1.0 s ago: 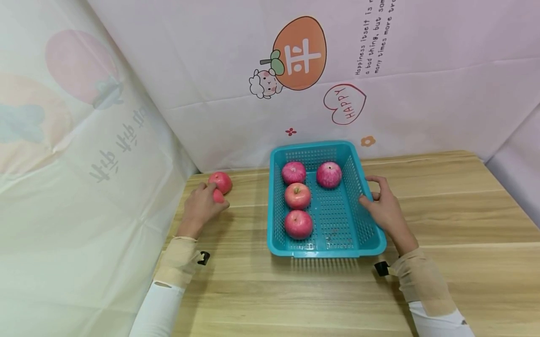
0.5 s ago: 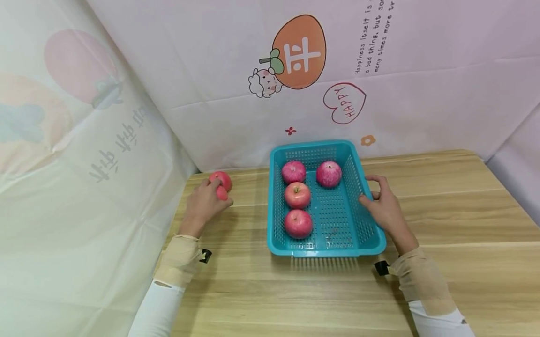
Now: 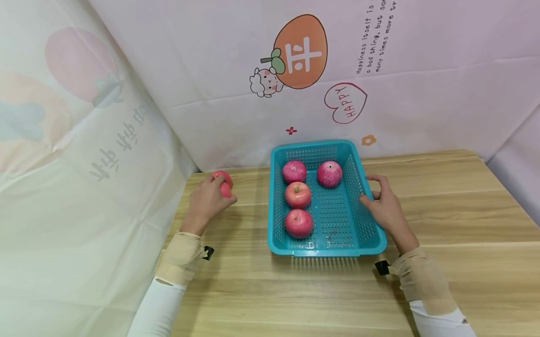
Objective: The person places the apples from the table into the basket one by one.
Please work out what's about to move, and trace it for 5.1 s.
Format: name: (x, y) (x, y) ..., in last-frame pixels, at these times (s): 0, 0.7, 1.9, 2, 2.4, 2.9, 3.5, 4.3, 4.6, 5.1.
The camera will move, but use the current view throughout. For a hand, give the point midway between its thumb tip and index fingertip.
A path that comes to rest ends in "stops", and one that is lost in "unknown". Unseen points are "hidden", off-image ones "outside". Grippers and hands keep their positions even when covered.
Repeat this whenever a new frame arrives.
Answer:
red apple: (222, 190) (229, 188) (242, 183) (243, 183) (246, 181) (250, 178) (257, 176) (269, 171) (272, 170) (277, 172)
left hand: (234, 190) (242, 188) (254, 183) (255, 183) (259, 182) (263, 180) (269, 176) (282, 171) (285, 171) (291, 171)

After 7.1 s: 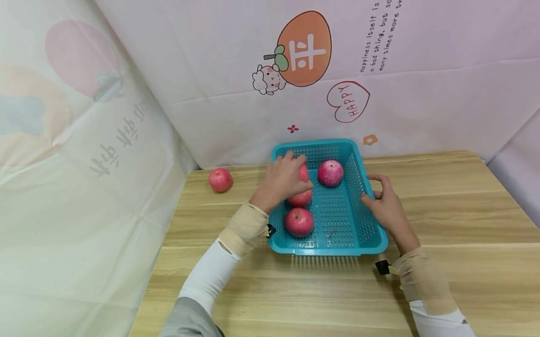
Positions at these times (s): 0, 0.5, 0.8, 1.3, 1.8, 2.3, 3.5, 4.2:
red apple: (300, 173) (305, 175) (308, 177) (314, 180) (322, 183) (329, 185) (336, 187) (338, 189)
left hand: (314, 172) (319, 173) (322, 174) (328, 178) (335, 182) (345, 184) (352, 185) (353, 187)

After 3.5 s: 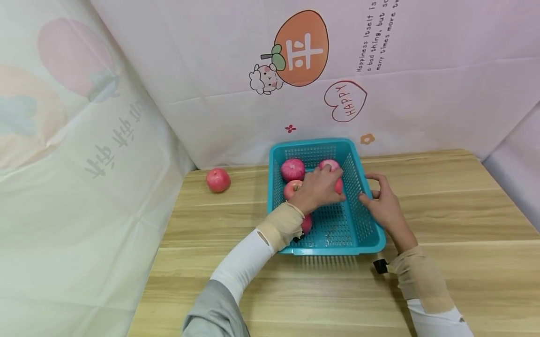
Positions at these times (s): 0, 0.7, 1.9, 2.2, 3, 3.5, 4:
left hand: (350, 184) (351, 186) (352, 192) (352, 194) (353, 192) (347, 181) (332, 165)

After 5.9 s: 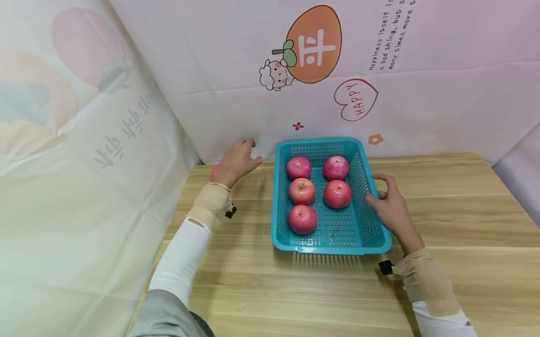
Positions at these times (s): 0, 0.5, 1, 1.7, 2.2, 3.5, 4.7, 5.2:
left hand: (263, 153) (257, 155) (248, 159) (241, 163) (238, 165) (238, 170) stops

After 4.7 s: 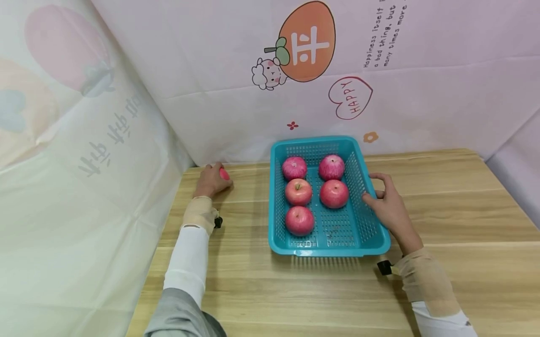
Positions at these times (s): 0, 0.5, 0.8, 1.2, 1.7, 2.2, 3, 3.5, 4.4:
red apple: (221, 175) (221, 174) (220, 173) (222, 168) (225, 162) (232, 159) (247, 157) (254, 155) (270, 153)
left hand: (231, 175) (231, 175) (231, 172) (233, 168) (237, 163) (245, 160) (261, 158) (268, 157) (285, 153)

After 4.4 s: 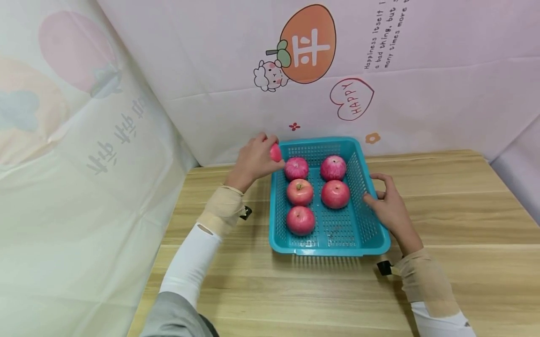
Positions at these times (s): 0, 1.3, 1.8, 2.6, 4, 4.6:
red apple: (272, 154) (301, 158) (315, 165) (338, 182) (347, 207) (350, 222)
left hand: (286, 154) (315, 158) (331, 166) (353, 185) (363, 210) (363, 230)

